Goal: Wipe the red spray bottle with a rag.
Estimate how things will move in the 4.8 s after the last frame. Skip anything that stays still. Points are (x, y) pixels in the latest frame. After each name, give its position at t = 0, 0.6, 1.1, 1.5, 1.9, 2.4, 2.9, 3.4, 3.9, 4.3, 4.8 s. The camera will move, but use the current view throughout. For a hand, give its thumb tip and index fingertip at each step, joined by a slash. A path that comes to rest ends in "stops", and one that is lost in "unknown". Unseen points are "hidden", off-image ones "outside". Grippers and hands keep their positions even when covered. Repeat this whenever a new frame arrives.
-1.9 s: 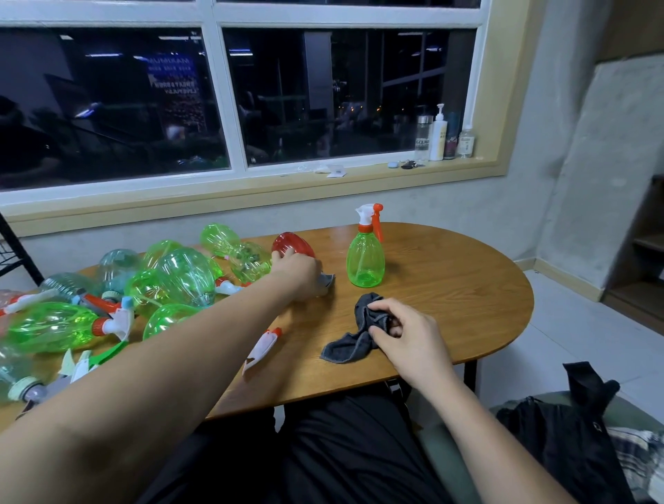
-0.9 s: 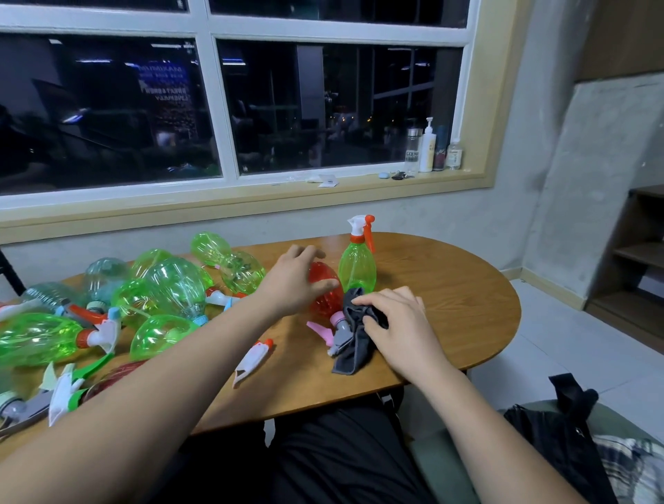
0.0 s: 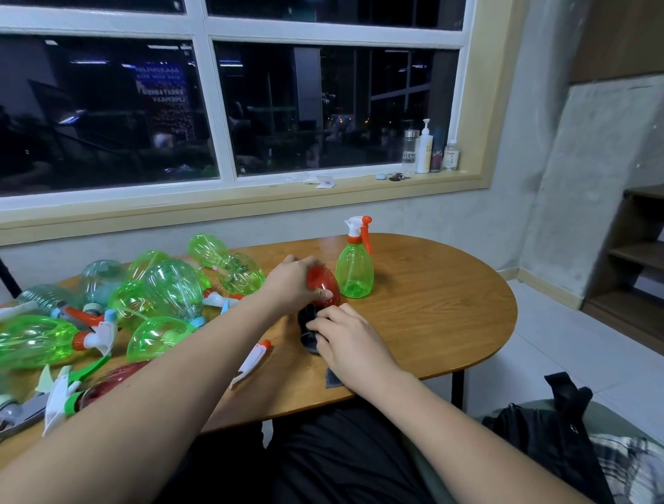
red spray bottle with pink trigger: (324, 290) (323, 299) (318, 299) (317, 296) (319, 300) (315, 307) (315, 308) (313, 307) (315, 306) (319, 306) (324, 310)
dark gray rag: (312, 330) (348, 346) (386, 324) (417, 315) (417, 315) (384, 328) (344, 311) (337, 321) (354, 332) (390, 310) (388, 312)
left hand: (332, 297)/(321, 263) (331, 296)/(322, 264) (323, 299)/(308, 266) (320, 298)/(300, 267) (331, 279)/(304, 268) (331, 293)/(302, 268) (331, 293)/(302, 267) (332, 293)/(303, 267) (331, 293)/(301, 268) (334, 289)/(306, 265) (311, 323)/(338, 301)
right hand: (321, 335)/(311, 324) (362, 336)/(351, 330) (402, 312)/(389, 301) (347, 320)/(353, 297) (349, 335)/(346, 321) (387, 313)/(390, 289) (356, 313)/(345, 298) (351, 332)/(339, 320) (369, 337)/(356, 329) (399, 316)/(388, 305) (396, 318)/(385, 306)

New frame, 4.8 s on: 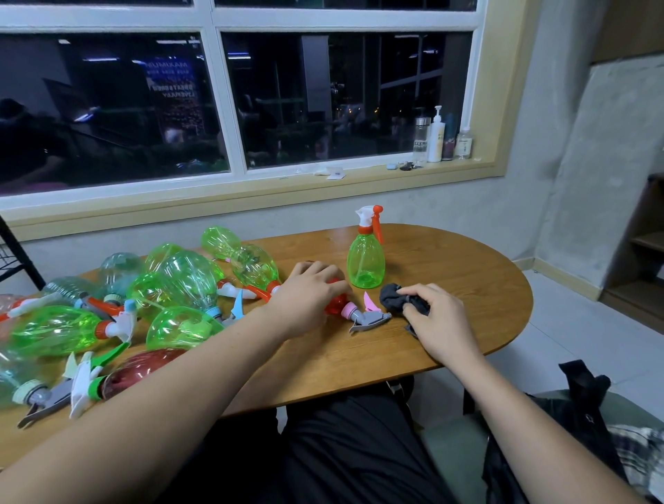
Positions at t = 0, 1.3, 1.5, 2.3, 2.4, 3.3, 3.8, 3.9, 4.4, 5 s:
red spray bottle with pink trigger: (335, 300) (345, 295) (345, 296) (350, 296) stops
dark gray rag: (399, 301) (365, 280) (367, 279) (383, 253) (379, 243) (391, 267) (361, 209) (356, 212) (364, 214) (396, 246)
left hand: (323, 313)/(349, 291) (345, 284)/(342, 263) (345, 286)/(342, 265) (347, 288)/(347, 262) (348, 287)/(348, 263) (345, 288)/(346, 262) (347, 288)/(344, 262) (346, 288)/(344, 262) (347, 288)/(345, 264) (350, 292)/(349, 265)
right hand: (408, 308)/(397, 295) (366, 270)/(365, 255) (368, 264)/(366, 253) (386, 246)/(373, 231) (386, 241)/(373, 226) (400, 260)/(384, 252) (369, 238)/(356, 234) (362, 243)/(350, 242) (384, 230)/(368, 232) (409, 242)/(405, 215)

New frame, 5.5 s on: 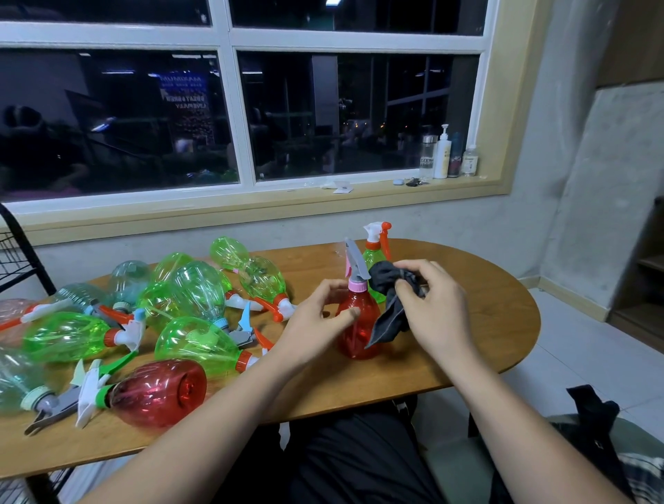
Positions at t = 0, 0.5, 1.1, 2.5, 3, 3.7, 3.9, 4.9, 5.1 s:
red spray bottle with pink trigger: (359, 315) (352, 307) (358, 313) (349, 318) stops
dark gray rag: (390, 294) (370, 311) (385, 327) (376, 355) (377, 338) (373, 334) (374, 343) (377, 349) (375, 354)
left hand: (358, 306)/(354, 285) (362, 311)/(356, 296) (361, 307)/(356, 287) (363, 320)/(342, 291) (361, 320)/(344, 286) (360, 322)/(340, 288) (359, 321)/(340, 285) (358, 319)/(339, 284) (351, 317)/(338, 286)
right hand: (403, 283)/(396, 266) (379, 293)/(384, 284) (394, 318)/(381, 277) (387, 339)/(361, 317) (377, 315)/(363, 281) (387, 332)/(360, 286) (385, 332)/(367, 288) (362, 327)/(369, 286) (353, 328)/(355, 305)

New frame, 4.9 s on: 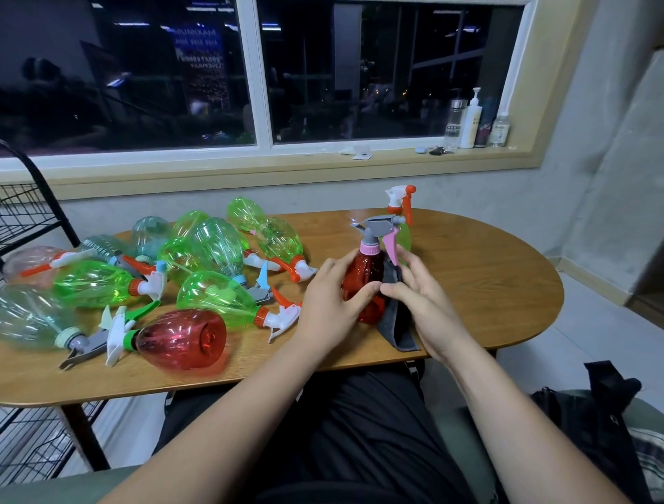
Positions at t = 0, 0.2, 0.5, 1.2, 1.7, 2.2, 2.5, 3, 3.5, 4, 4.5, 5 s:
dark gray rag: (394, 312) (392, 316) (394, 309) (396, 315) (395, 311) (396, 305) (399, 319) (400, 307) (400, 319) (395, 310) (398, 305) (400, 325)
left hand: (377, 281)/(359, 246) (370, 280)/(358, 248) (381, 283)/(359, 256) (374, 280)/(358, 250) (382, 285)/(363, 266) (384, 284)/(362, 255) stops
right hand: (381, 289)/(390, 249) (372, 289)/(374, 267) (387, 247)/(376, 244) (401, 255)/(376, 275) (403, 251)/(380, 250) (416, 225)/(385, 227) (406, 253)/(380, 258) (427, 222)/(386, 232) (414, 246)/(386, 258) (401, 252)/(394, 242) (409, 232)/(396, 225) (397, 264)/(386, 259)

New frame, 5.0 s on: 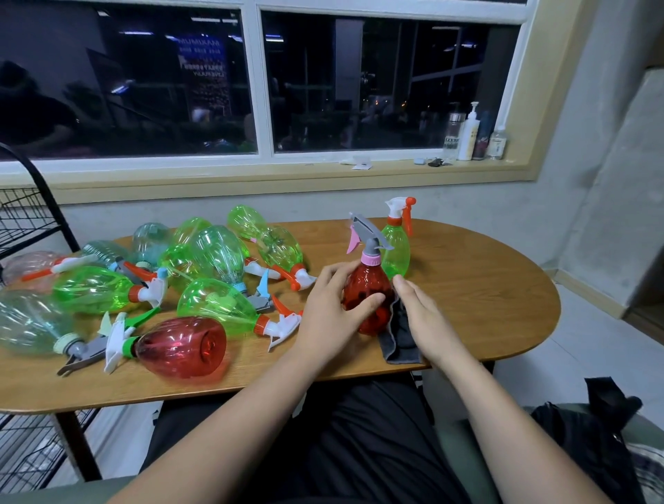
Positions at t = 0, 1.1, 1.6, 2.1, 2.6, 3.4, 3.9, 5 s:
dark gray rag: (398, 336) (397, 334) (390, 346) (397, 329) (397, 340) (396, 340) (397, 323) (407, 325)
left hand: (383, 296)/(363, 260) (386, 300)/(359, 260) (375, 295)/(364, 256) (382, 299)/(362, 255) (370, 299)/(361, 258) (377, 294)/(362, 258) (378, 303)/(365, 260) (394, 292)/(364, 256)
right hand: (396, 275)/(386, 269) (377, 249)/(373, 245) (373, 285)/(375, 264) (374, 266)/(376, 247) (388, 286)/(387, 268) (377, 294)/(373, 272) (383, 273)/(386, 245) (413, 290)/(406, 290)

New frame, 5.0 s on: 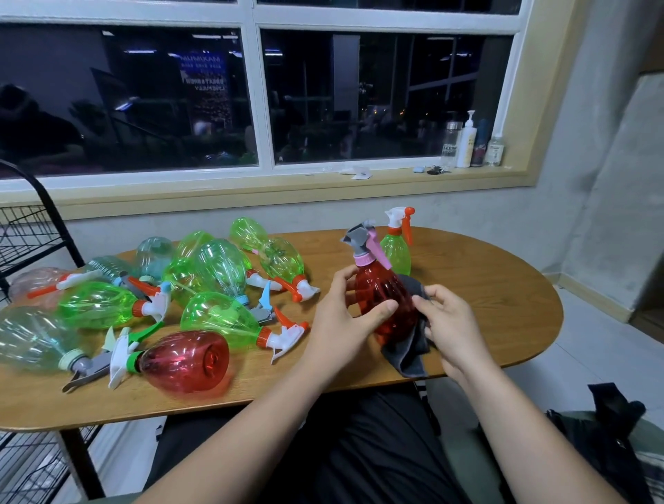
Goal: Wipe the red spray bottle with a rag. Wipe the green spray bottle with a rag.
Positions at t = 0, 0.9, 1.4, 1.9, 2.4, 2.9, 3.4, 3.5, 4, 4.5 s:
red spray bottle with pink trigger: (381, 295) (354, 261) (357, 267) (372, 262) stops
dark gray rag: (409, 335) (384, 331) (369, 330) stops
green spray bottle with white nozzle: (225, 321) (225, 321) (225, 321) (225, 321) (225, 321) (207, 326) (214, 327) (222, 329) (220, 329) (248, 330)
left hand: (395, 302)/(364, 267) (370, 271)/(341, 240) (371, 278)/(344, 248) (381, 270)/(355, 240) (328, 301)/(323, 264) (301, 325)/(298, 295) (318, 342)/(317, 329) (322, 346)/(326, 326) (326, 349)/(312, 315) (307, 327)/(299, 296)
right hand: (414, 300)/(407, 300) (403, 301)/(385, 292) (368, 333)/(358, 320) (365, 341)/(358, 326) stops

